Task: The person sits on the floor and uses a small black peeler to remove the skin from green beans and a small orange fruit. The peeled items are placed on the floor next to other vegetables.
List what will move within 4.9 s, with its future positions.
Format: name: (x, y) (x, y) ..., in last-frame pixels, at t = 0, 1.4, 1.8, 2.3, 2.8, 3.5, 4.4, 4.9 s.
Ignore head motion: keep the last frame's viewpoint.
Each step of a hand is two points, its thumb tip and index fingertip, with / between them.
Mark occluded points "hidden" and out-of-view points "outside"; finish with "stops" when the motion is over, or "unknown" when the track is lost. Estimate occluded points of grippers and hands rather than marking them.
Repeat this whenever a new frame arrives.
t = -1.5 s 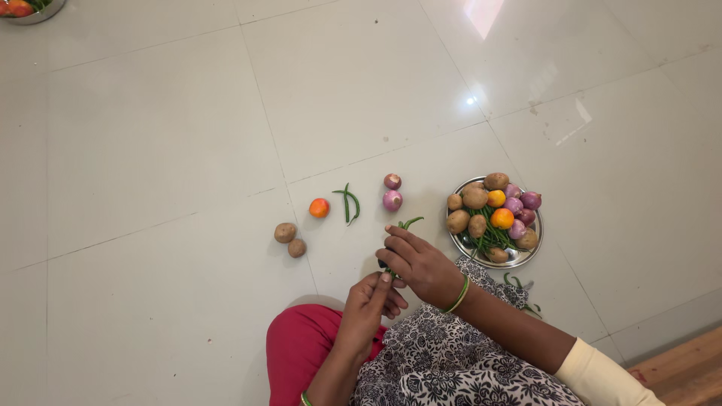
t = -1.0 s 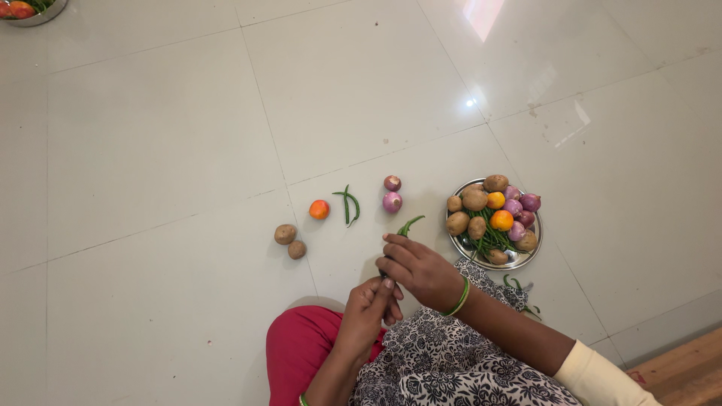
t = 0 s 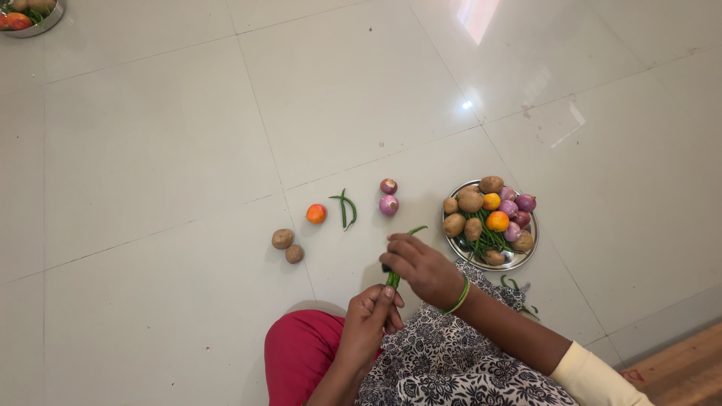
pair of long green chilies: (394, 275) (401, 265) (393, 247) (379, 240) (384, 246) (399, 259) (399, 258) (401, 271)
small black cloth-like peeler: (386, 267) (407, 243) (430, 230) (389, 257) (394, 268) (405, 255) (407, 254) (409, 251)
left hand: (389, 289)/(400, 307) (392, 294)/(403, 312) (387, 285)/(400, 300) (383, 272)/(397, 284) (392, 286)/(403, 294) (399, 293)/(408, 307) (402, 292)/(412, 305) (398, 301)/(407, 314)
right hand: (399, 271)/(385, 255) (408, 241)/(400, 230) (430, 226)/(432, 216) (415, 241)/(389, 245) (388, 276)/(393, 256) (400, 259)/(406, 235) stops

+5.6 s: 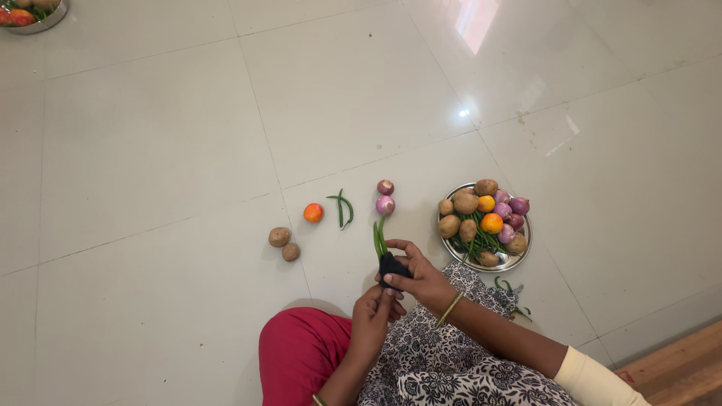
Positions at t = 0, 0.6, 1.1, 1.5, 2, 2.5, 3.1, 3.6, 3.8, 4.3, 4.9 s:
pair of long green chilies: (381, 250) (397, 270) (391, 254) (399, 272) (386, 251) (388, 264) (393, 277) (382, 248) (386, 254) (392, 263) (395, 274)
small black cloth-like peeler: (394, 268) (405, 255) (399, 265) (409, 254) (398, 268) (400, 260) (410, 256) (402, 265) stops
left hand: (389, 289)/(400, 299) (399, 301)/(408, 313) (394, 298)/(404, 309) (398, 305)/(406, 318) (390, 294)/(400, 304) (394, 299)/(403, 310) (395, 311)/(402, 321) (397, 285)/(406, 293) (398, 292)/(405, 302) (396, 298)/(404, 308) (405, 311)/(410, 319)
right hand: (387, 277)/(385, 246) (398, 260)/(398, 235) (394, 272)/(394, 242) (401, 258)/(402, 234) (390, 274)/(390, 245) (392, 267)/(392, 240) (402, 261)/(404, 235) (394, 275)/(392, 248) (396, 276)/(394, 245) stops

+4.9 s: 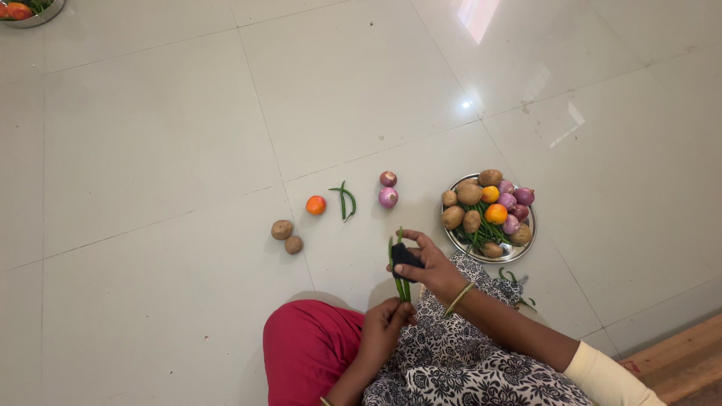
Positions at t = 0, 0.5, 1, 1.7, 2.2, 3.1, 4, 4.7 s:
pair of long green chilies: (397, 268) (382, 248) (403, 271) (384, 250) (403, 281) (388, 253) (399, 281) (401, 279)
left hand: (407, 305)/(413, 313) (395, 290)/(405, 297) (407, 306)/(413, 316) (396, 294)/(404, 301) (406, 314)/(410, 322) (396, 297)/(402, 305) (390, 307)/(385, 306) (391, 292)/(375, 239)
right hand: (397, 268)/(398, 235) (392, 280)/(388, 245) (403, 261)/(406, 230) (391, 284)/(389, 246) (400, 267)/(401, 235) (393, 282)/(387, 247) (400, 263)/(399, 236) (403, 264)/(401, 236)

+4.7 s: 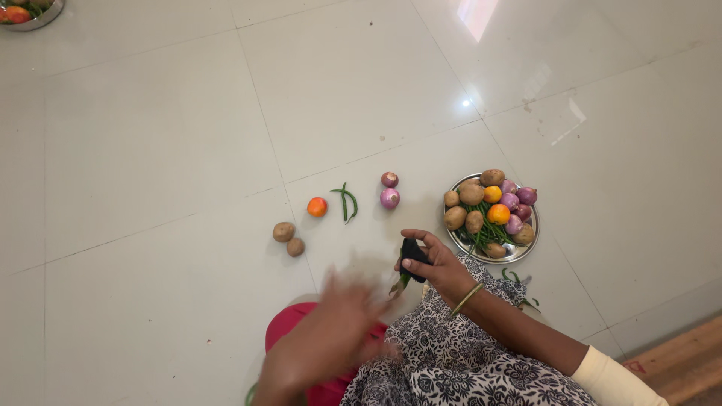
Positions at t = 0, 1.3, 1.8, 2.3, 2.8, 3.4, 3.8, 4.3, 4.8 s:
pair of long green chilies: (404, 279) (413, 266) (390, 246) (406, 263) (393, 244) (405, 277) (398, 258) (401, 259) (406, 274)
small black cloth-like peeler: (414, 257) (426, 241) (403, 265) (415, 250) (405, 262) (414, 253) (408, 256) (410, 261) (416, 250)
left hand: (394, 293)/(377, 241) (409, 296)/(416, 292) (399, 286)/(408, 289) (407, 297)/(416, 296) (401, 286)/(410, 290) (394, 308)/(400, 305) (403, 295)/(413, 297) (399, 297)/(405, 297) (389, 300)/(390, 297)
right hand: (405, 263)/(403, 236) (418, 242)/(419, 220) (394, 277)/(392, 240) (406, 253)/(408, 228) (395, 270)/(393, 236) (406, 255)/(406, 231) (398, 261)/(398, 234) (399, 265)/(398, 234) (408, 250)/(406, 228)

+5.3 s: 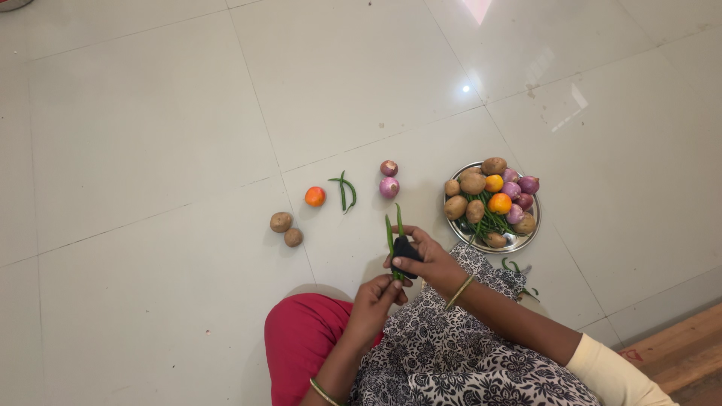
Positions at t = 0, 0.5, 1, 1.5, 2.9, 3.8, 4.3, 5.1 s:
pair of long green chilies: (396, 241) (398, 244) (405, 264) (390, 240) (403, 258) (388, 244) (408, 283) (332, 192)
small black cloth-like peeler: (406, 255) (407, 256) (415, 246) (402, 259) (412, 246) (402, 264) (435, 231) (442, 254)
left hand: (399, 283)/(409, 287) (399, 285)/(407, 286) (402, 296)/(410, 298) (397, 280)/(404, 291) (405, 293)/(414, 294) (397, 285)/(404, 293) (388, 314)/(390, 311) (330, 215)/(328, 221)
right hand: (396, 262)/(392, 233) (397, 263)/(394, 232) (405, 248)/(404, 222) (393, 267)/(386, 236) (403, 249)/(400, 223) (392, 273)/(387, 237) (428, 230)/(430, 204) (434, 252)/(436, 227)

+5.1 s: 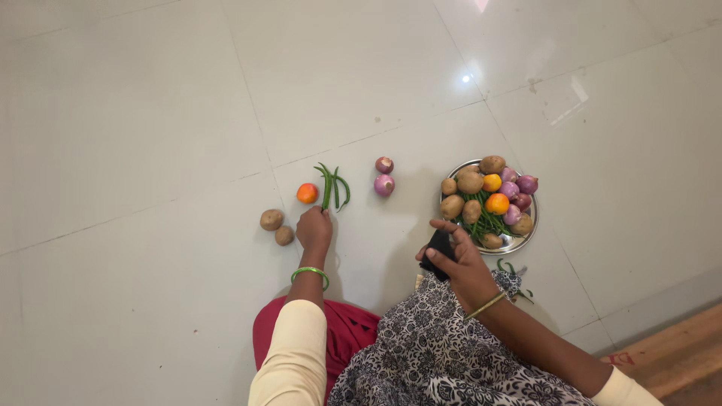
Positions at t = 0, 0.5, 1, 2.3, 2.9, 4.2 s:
pair of long green chilies: (327, 187) (335, 187) (334, 187) (338, 187) (344, 191) (344, 191)
small black cloth-like peeler: (438, 254) (436, 253) (434, 253) (427, 256) (417, 255) hidden
left hand: (325, 210)/(323, 217) (336, 208)/(333, 214) (332, 207)/(328, 213) (340, 205)/(335, 195) (334, 245)/(333, 232) (339, 263)/(340, 254)
right hand: (429, 252)/(432, 226) (426, 254)/(428, 227) (425, 253)/(426, 228) (417, 258)/(418, 232) (406, 259)/(404, 237) (510, 208)/(499, 193)

